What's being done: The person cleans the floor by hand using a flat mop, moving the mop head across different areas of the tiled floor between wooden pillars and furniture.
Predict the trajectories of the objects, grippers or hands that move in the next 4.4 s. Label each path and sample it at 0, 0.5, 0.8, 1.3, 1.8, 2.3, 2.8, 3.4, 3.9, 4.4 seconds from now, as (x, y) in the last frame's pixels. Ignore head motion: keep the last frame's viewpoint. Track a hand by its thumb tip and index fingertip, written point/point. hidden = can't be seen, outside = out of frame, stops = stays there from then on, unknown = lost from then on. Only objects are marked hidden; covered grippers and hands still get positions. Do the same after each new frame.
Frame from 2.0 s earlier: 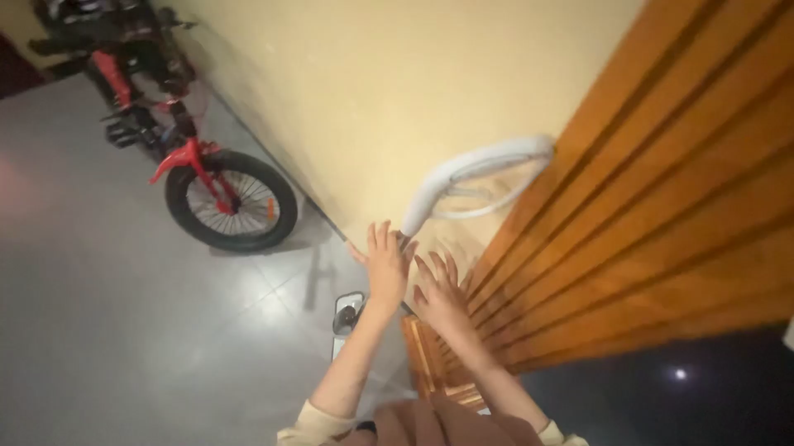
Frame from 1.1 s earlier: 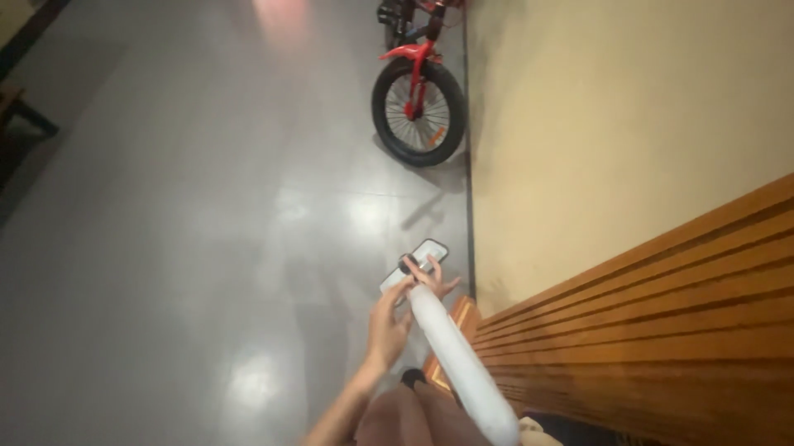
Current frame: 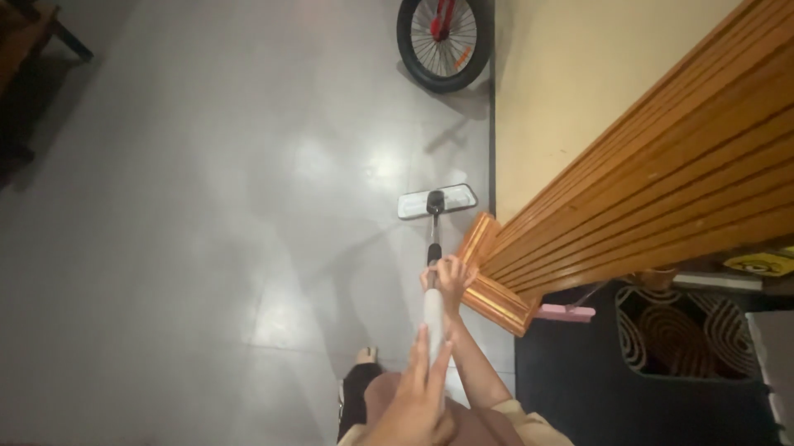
flat mop with white handle: (434, 258) (438, 251) (425, 203) (429, 196) (434, 191) (439, 222) (434, 255) (413, 308) (381, 355) (422, 329)
left hand: (450, 416)/(446, 340) (433, 377)/(428, 326) (424, 291)/(420, 250) (411, 270)/(406, 230) (410, 258)/(409, 221) (417, 311)/(412, 269) (405, 358)/(406, 313) (358, 431)/(373, 375) outside/(340, 431) outside/(428, 413)
right hand: (425, 270)/(431, 268) (449, 297)/(457, 264) (462, 318)/(466, 297) (452, 325)/(446, 304) (466, 336)/(462, 316) (491, 346)/(490, 328) (492, 367)/(488, 350) (458, 372)/(450, 355) (392, 399)/(382, 373) (439, 364)/(437, 333)

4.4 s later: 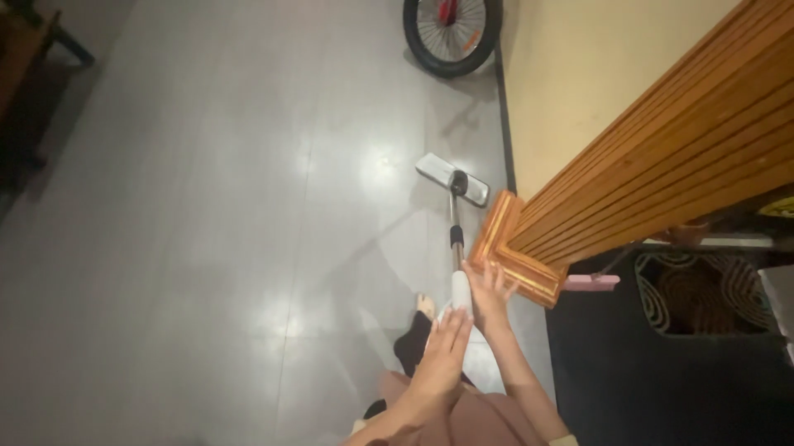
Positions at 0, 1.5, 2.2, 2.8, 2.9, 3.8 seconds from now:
flat mop with white handle: (457, 243) (401, 156) (332, 262) (290, 313) (277, 309) (276, 232)
left hand: (454, 356)/(469, 317) (359, 237)/(371, 197) (282, 362)/(294, 320) (217, 439)/(247, 380) (201, 430)/(234, 373) (204, 317)/(223, 267)
right hand: (468, 293)/(464, 263) (430, 259)/(438, 233) (361, 356)/(369, 330) (325, 400)/(331, 369) (309, 384)/(315, 355) (281, 338)/(294, 310)

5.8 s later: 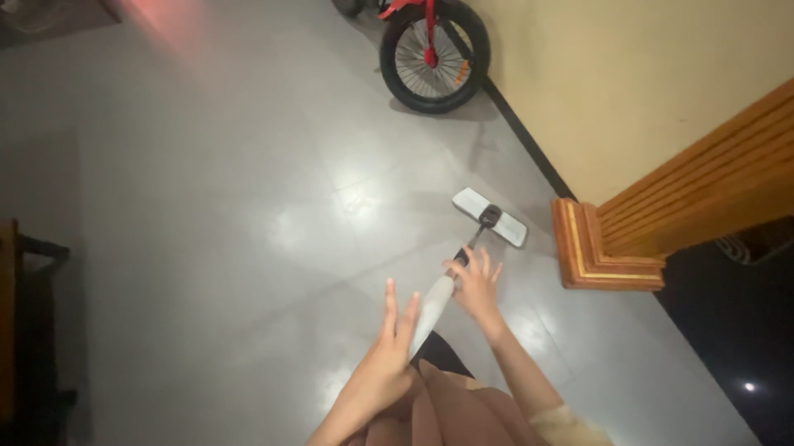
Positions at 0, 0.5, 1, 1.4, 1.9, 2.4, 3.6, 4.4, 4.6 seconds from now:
flat mop with white handle: (458, 263) (425, 194) (446, 175) (494, 170) (512, 193) (535, 250) (461, 368) (610, 411) (645, 410)
left hand: (401, 367)/(415, 299) (344, 226)/(348, 189) (337, 153)/(372, 130) (403, 108)/(440, 99) (425, 115)/(465, 114) (442, 207)/(473, 189) (340, 406)/(382, 390) (501, 425)/(551, 429) (535, 426)/(588, 430)
right hand: (450, 288)/(445, 267) (416, 214)/(413, 208) (428, 199)/(436, 195) (471, 190)/(488, 168) (482, 202)/(504, 187) (504, 258)/(509, 243) (423, 373)/(445, 364) outside outside

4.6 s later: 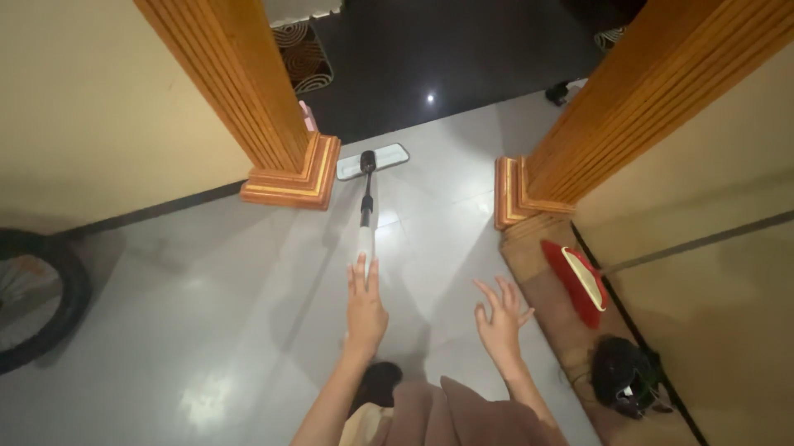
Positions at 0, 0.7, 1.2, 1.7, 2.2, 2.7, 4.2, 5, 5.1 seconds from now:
flat mop with white handle: (366, 209) (355, 143) (361, 169) (370, 253) (332, 347) outside (379, 192) (423, 190) (432, 205)
left hand: (371, 301)/(375, 259) (348, 219)/(350, 190) (357, 253)/(359, 219) (367, 366)/(376, 326) outside/(333, 438) outside (360, 262)/(362, 219) (422, 271)/(419, 234) (436, 294)/(434, 256)
right hand: (477, 308)/(476, 285) (453, 230)/(454, 210) (473, 269)/(476, 249) (484, 352)/(481, 330) (432, 419)/(429, 395) outside (478, 344)/(480, 323) (510, 331)/(507, 311) (530, 340)/(526, 320)

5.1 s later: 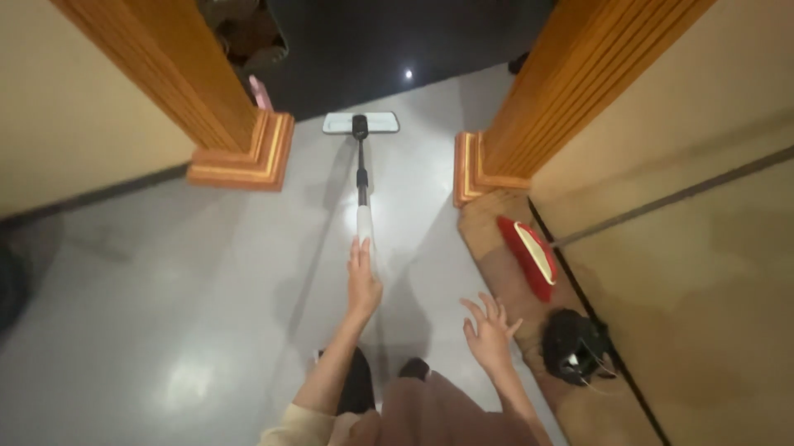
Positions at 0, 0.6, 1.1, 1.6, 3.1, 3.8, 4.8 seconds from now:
flat mop with white handle: (362, 185) (360, 312) (284, 434) (310, 375) (403, 101) (425, 162) (371, 356)
left hand: (369, 278)/(365, 239) outside/(374, 390) outside outside (391, 149)/(378, 119) (416, 244)/(409, 201) outside/(337, 432)
right hand: (466, 322)/(463, 302) (403, 364)/(383, 331) outside outside/(318, 412) (460, 236)/(465, 233) (494, 324)/(499, 323) outside/(408, 444)

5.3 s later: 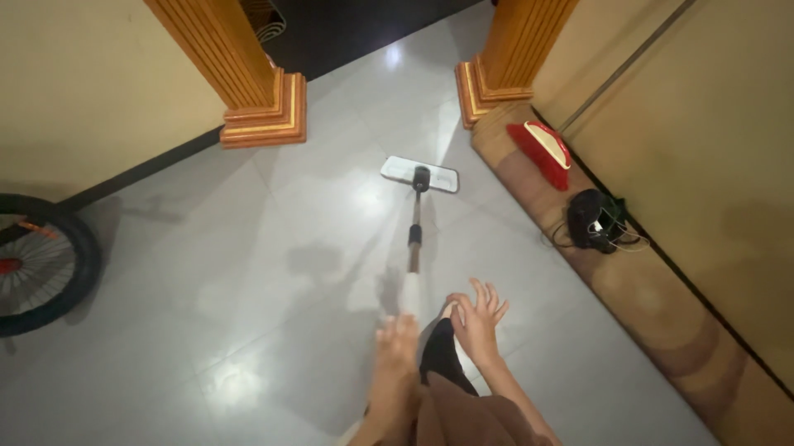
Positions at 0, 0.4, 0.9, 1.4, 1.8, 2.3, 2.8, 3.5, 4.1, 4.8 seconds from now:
flat mop with white handle: (414, 242) (441, 180) (451, 100) (433, 36) outside outside outside outside outside (430, 67)
left hand: (417, 372)/(410, 324) (444, 282)/(453, 244) (445, 182)/(443, 139) (413, 107)/(420, 69) (397, 58)/(408, 21) (386, 48)/(397, 13) (318, 26)/outside (379, 3)/outside (382, 56)/(393, 23) (421, 150)/(406, 115)
right hand: (454, 312)/(449, 303) (487, 273)/(485, 266) (517, 200)/(515, 193) (500, 154)/(498, 146) (455, 81)/(455, 60) (404, 38)/(398, 12) (365, 30)/(362, 23) (430, 54)/(437, 37) (442, 65)/(438, 49) (462, 156)/(450, 137)

